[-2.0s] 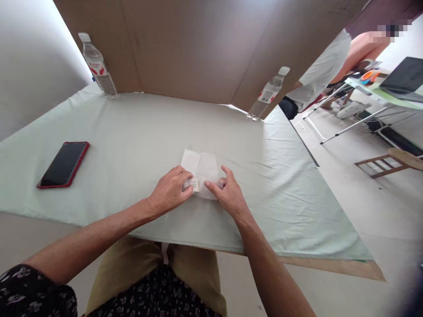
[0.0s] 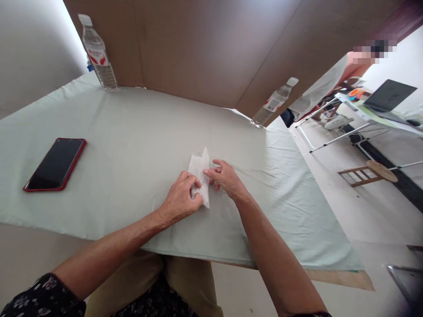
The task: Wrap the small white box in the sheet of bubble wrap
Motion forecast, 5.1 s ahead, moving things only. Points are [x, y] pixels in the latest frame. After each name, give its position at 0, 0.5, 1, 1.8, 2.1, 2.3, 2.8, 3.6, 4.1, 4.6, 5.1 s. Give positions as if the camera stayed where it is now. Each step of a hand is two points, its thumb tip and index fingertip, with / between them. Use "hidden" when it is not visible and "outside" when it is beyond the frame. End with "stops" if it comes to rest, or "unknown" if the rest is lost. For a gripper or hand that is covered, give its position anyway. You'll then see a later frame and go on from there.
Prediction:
small white box: [197, 190] [199, 192] [206, 204] [197, 186] [198, 184] [197, 184] [199, 186] [198, 196] [199, 194] [194, 187] [196, 183]
sheet of bubble wrap: [200, 177] [201, 175] [205, 203] [198, 183] [198, 181] [198, 181] [200, 183] [199, 192] [199, 193] [194, 187] [195, 183]
left hand: [195, 195]/[199, 190] [196, 195]/[205, 188] [196, 194]/[198, 186] [193, 192]/[199, 178] [196, 192]/[200, 176] [196, 193]/[200, 172] [199, 194]/[202, 175] [198, 195]/[202, 187] [200, 189]/[202, 183] [195, 175]/[196, 180] [188, 174]/[191, 170]
right hand: [204, 170]/[210, 161] [202, 166]/[202, 166] [211, 204]/[202, 199] [204, 177]/[199, 178] [203, 188]/[207, 179] [196, 192]/[202, 181] [202, 193]/[209, 167] [204, 181]/[200, 180] [203, 181]/[200, 179] [200, 182]/[194, 181] [201, 190]/[208, 166]

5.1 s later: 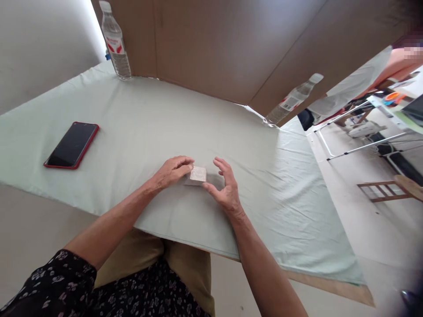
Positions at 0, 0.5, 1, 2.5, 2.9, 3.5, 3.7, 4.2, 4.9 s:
sheet of bubble wrap: [198, 175] [202, 174] [198, 173] [195, 170] [200, 170] [201, 163] [202, 163] [207, 162] [205, 169]
left hand: [192, 166]/[195, 163] [192, 180]/[201, 154] [187, 179]/[192, 152] [196, 178]/[195, 155] [199, 181]/[196, 152] [194, 166]/[195, 158] [198, 172]/[195, 165] [172, 161]/[172, 161] [186, 156]/[190, 163]
right hand: [203, 183]/[212, 160] [200, 181]/[210, 160] [209, 177]/[214, 161] [202, 168]/[198, 171] [211, 142]/[209, 145] [218, 137]/[221, 141] [203, 165]/[207, 167] [228, 166]/[231, 171] [207, 204]/[203, 208]

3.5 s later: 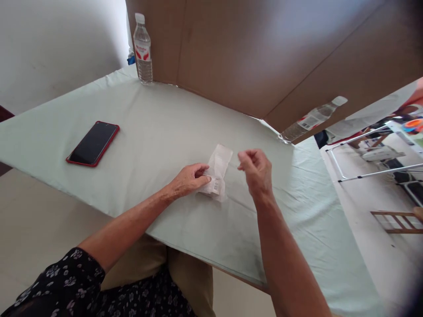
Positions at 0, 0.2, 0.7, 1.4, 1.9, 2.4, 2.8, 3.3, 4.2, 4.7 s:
small white box: [211, 186] [211, 184] [215, 184] [215, 184] [215, 184] [266, 186] [270, 186] [270, 186] [218, 184] [218, 185]
sheet of bubble wrap: [217, 174] [218, 175] [221, 174] [223, 182] [218, 182] [216, 187] [213, 186] [216, 186] [214, 186] [213, 183]
left hand: [211, 178]/[211, 169] [214, 184]/[210, 176] [186, 169]/[187, 169] [205, 167]/[206, 173] [190, 186]/[188, 193] [198, 183]/[204, 181] [201, 205]/[211, 175] [206, 209]/[212, 177] [203, 205]/[211, 173] [202, 188]/[208, 174]
right hand: [238, 151]/[239, 155] [219, 177]/[223, 179] [243, 180]/[245, 186] [225, 220]/[218, 222] [216, 191]/[215, 174] [271, 180]/[279, 170] [226, 207]/[225, 182] [262, 187]/[274, 176] [215, 191]/[215, 175] [214, 222]/[214, 212]

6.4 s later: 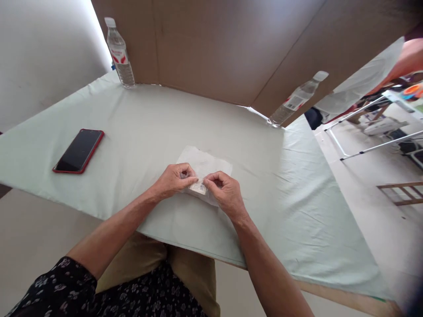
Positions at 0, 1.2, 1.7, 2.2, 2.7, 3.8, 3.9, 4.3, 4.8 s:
small white box: [199, 187] [186, 185] [189, 185] [198, 189] stops
left hand: [195, 178]/[189, 180] [176, 177]/[170, 173] [187, 175]/[181, 172] [192, 184]/[196, 184] [195, 189]/[199, 183] [196, 190]/[201, 179] [195, 190]/[200, 177] [197, 192]/[201, 175] [197, 192]/[206, 180]
right hand: [203, 179]/[204, 182] [189, 189]/[190, 185] [189, 189]/[187, 182] [198, 193]/[198, 185] [212, 192]/[225, 179] [205, 191]/[207, 170] [206, 194]/[205, 171] [217, 183]/[220, 167] [207, 176]/[202, 161]

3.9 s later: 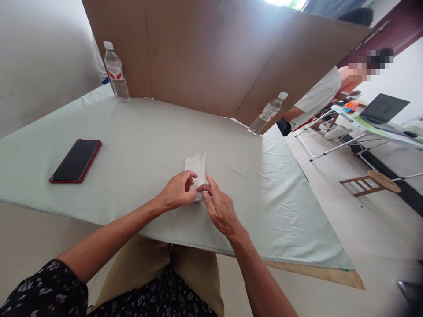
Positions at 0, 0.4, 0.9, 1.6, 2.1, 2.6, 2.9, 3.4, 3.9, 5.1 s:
small white box: [196, 189] [196, 189] [197, 191] [197, 189] [200, 196] [196, 197] [196, 186] [196, 181] [192, 187] [190, 185]
sheet of bubble wrap: [196, 173] [196, 177] [197, 178] [196, 176] [199, 195] [196, 197] [196, 183] [197, 177] [193, 184] [190, 183]
left hand: [195, 191]/[198, 180] [196, 193]/[199, 178] [196, 193]/[204, 182] [196, 192]/[202, 187] [193, 193]/[194, 185] [190, 197]/[195, 190] [193, 186]/[191, 184] [197, 188]/[199, 170] [191, 170]/[191, 179] [190, 181]/[197, 173]
right hand: [205, 194]/[203, 174] [213, 184]/[215, 170] [204, 178]/[199, 165] [195, 165]/[196, 167] [202, 202]/[196, 191] [205, 198]/[193, 189] [197, 184]/[195, 183] [198, 188]/[204, 176] [194, 194]/[194, 180] [196, 177]/[194, 176]

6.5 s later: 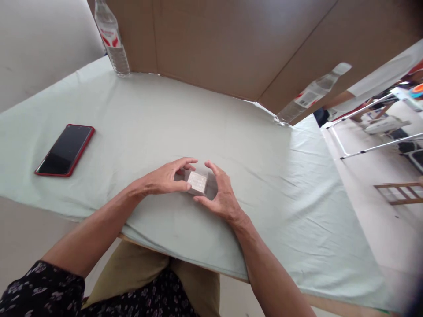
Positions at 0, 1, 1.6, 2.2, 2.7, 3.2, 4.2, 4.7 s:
small white box: [197, 183] [198, 180] [200, 188] [195, 194] [201, 185] [201, 185] [200, 182] [257, 169]
sheet of bubble wrap: [197, 182] [198, 180] [208, 179] [206, 178] [204, 174] [205, 173] [197, 186] [198, 176]
left hand: [190, 185]/[197, 163] [194, 191]/[196, 157] [204, 193]/[204, 158] [202, 180]/[204, 168] [196, 170]/[189, 174] [175, 162]/[176, 160] [185, 191]/[184, 170] [187, 182]/[184, 164]
right hand: [192, 197]/[206, 162] [206, 190]/[200, 184] [227, 180]/[230, 155] [217, 173]/[225, 158] [220, 176]/[224, 170] [234, 176]/[234, 177] [200, 190]/[203, 171] [250, 169]/[269, 152]

